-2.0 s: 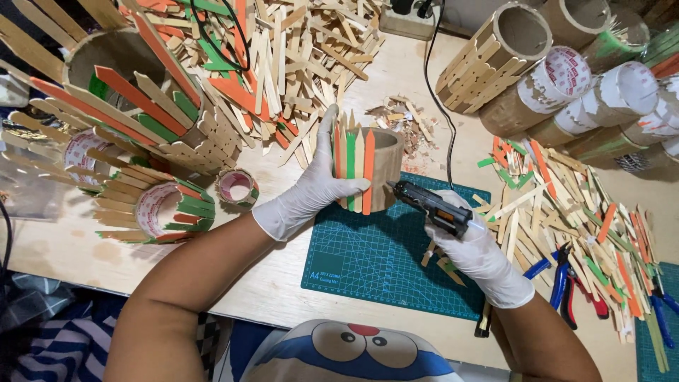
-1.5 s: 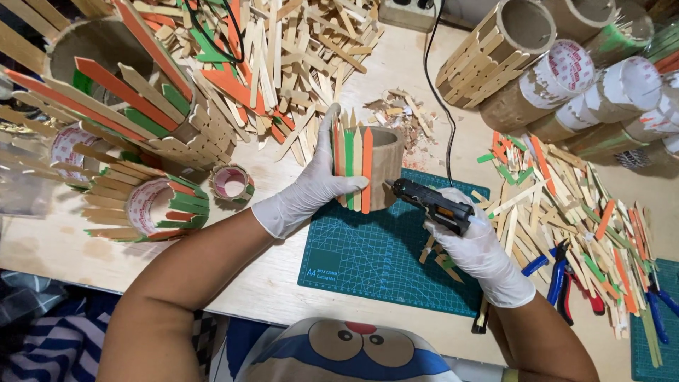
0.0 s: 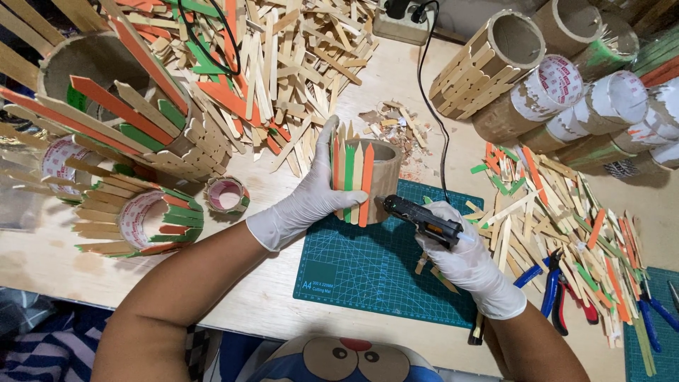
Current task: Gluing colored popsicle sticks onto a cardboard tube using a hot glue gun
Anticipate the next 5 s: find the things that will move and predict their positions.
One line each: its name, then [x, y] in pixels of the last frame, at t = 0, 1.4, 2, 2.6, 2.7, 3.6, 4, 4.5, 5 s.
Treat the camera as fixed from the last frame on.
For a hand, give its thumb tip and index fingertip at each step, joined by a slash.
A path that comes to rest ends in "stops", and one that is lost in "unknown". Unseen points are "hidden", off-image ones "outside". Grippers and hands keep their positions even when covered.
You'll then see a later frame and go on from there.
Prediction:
black hot glue gun: [423, 220] [424, 218] [416, 224] [559, 64] [546, 43] [510, 30] stops
left hand: [368, 198]/[332, 116] [362, 197]/[331, 115] [366, 198]/[331, 115] [357, 191]/[324, 111] [359, 190]/[326, 109] [360, 190]/[326, 110] [359, 194]/[330, 111] [358, 196]/[330, 112] [362, 189]/[333, 109]
right hand: [414, 232]/[418, 223] [416, 231]/[421, 218] [419, 241]/[414, 223] [565, 105]/[581, 52] [554, 82]/[563, 28] [407, 182]/[399, 152] [381, 173]/[368, 152] [390, 178]/[370, 150] [452, 167]/[440, 159]

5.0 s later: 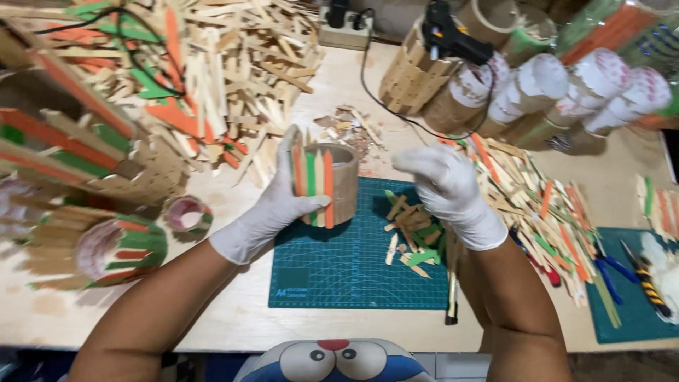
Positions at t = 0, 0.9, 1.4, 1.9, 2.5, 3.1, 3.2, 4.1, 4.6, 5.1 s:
plain pointed popsicle stick: hidden hidden hidden [496, 211] [403, 202] [349, 194] [341, 192] [341, 191] stops
right hand: [407, 165]/[394, 159] [499, 185]/[497, 165] [495, 208]/[490, 198] [497, 219]/[486, 192] [405, 207]/[410, 179] [359, 200]/[357, 150] [357, 200]/[353, 152] [341, 189]/[346, 134] [339, 216]/[349, 146] [337, 213]/[347, 149]

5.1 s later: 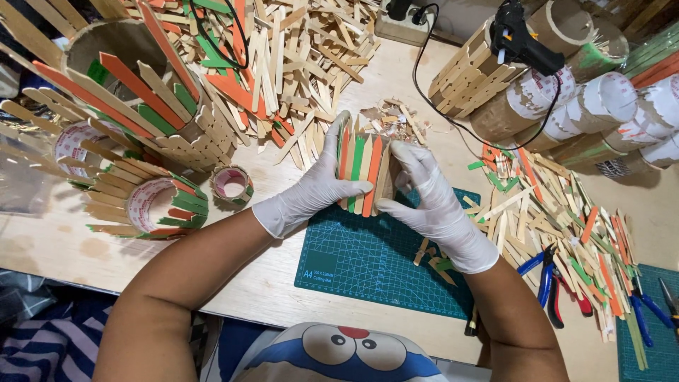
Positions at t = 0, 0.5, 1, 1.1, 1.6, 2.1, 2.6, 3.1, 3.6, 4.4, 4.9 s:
right hand: [375, 204]/[396, 140] [372, 207]/[396, 138] [371, 213]/[397, 139] [373, 213]/[397, 139] [370, 212]/[395, 140] [371, 211]/[395, 140] [372, 217]/[391, 144] [377, 216]/[387, 149] [385, 198]/[397, 171] [530, 73]/[529, 14] [526, 63]/[533, 3]

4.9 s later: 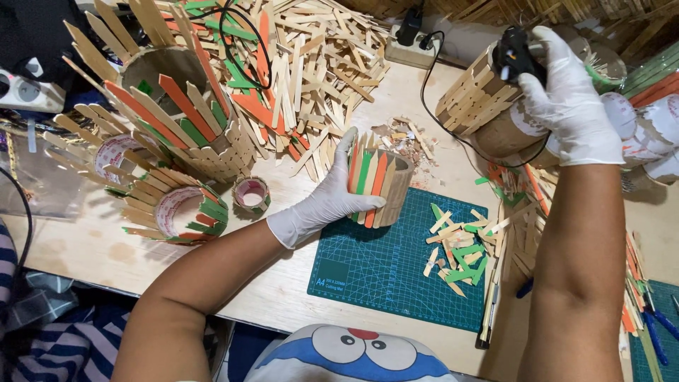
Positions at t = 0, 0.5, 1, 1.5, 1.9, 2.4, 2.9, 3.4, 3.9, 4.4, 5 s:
black hot glue gun: [517, 57] [497, 152] [479, 185] [450, 200] [444, 217] [440, 218] [438, 216] [436, 216] [433, 216] stops
right hand: [531, 83]/[535, 30] [506, 162]/[516, 134] [478, 198]/[485, 176] [467, 221]/[453, 194] [434, 251]/[447, 201] [430, 234]/[440, 207] [427, 234]/[436, 206] [425, 230]/[430, 211] [425, 231]/[426, 219] [424, 230]/[426, 226] [422, 225]/[425, 222]

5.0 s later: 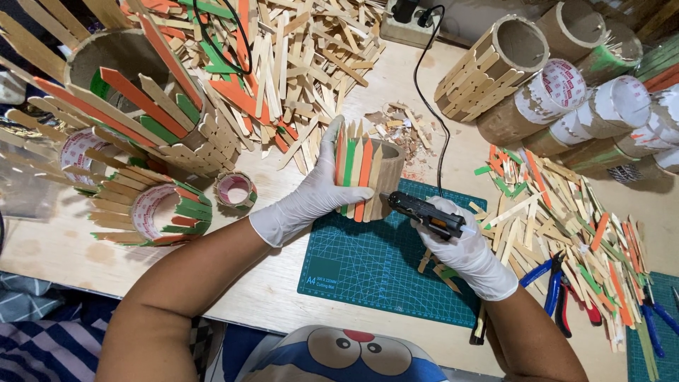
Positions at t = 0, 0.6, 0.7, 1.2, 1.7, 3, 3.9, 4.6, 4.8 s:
short cardboard tube with colored sticks: [369, 178] [369, 178] [369, 178] [369, 178] [368, 176] [375, 172] [386, 181] [368, 179] [368, 179]
black hot glue gun: [426, 214] [426, 214] [427, 213] [427, 212] [424, 213] hidden [514, 34] stops
plain pointed popsicle stick: [373, 184] [374, 183] [373, 183] [373, 183] [373, 181] [378, 180] [391, 189] [374, 186] [373, 184]
orange pointed popsicle stick: hidden hidden hidden hidden hidden hidden [557, 182] [405, 210] [401, 207]
left hand: [366, 193]/[334, 115] [364, 194]/[334, 116] [364, 194]/[334, 116] [366, 194]/[336, 116] [366, 194]/[334, 116] [380, 197]/[346, 111] [384, 202]/[358, 120] [368, 195]/[336, 117] [368, 194]/[337, 116]
right hand: [417, 218]/[420, 214] [414, 220]/[419, 208] [417, 226]/[420, 205] [418, 226]/[420, 203] [420, 212]/[420, 200] [585, 94]/[584, 83] [580, 195]/[577, 184] [415, 204]/[415, 181] [409, 201]/[415, 167]

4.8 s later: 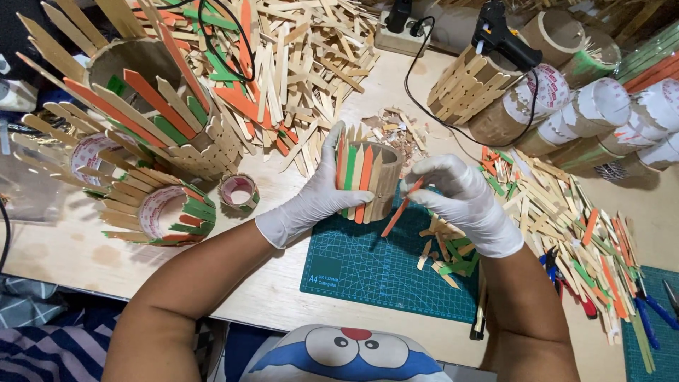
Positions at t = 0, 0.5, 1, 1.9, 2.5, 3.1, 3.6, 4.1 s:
orange pointed popsicle stick: [401, 208] [395, 199] [388, 188] [381, 184] stops
right hand: [408, 202]/[414, 169] [404, 190]/[410, 169] [384, 176]/[396, 147] [382, 222]/[391, 159] [369, 226]/[384, 165] [367, 227]/[384, 167] [366, 227]/[382, 167] [371, 232]/[387, 165]

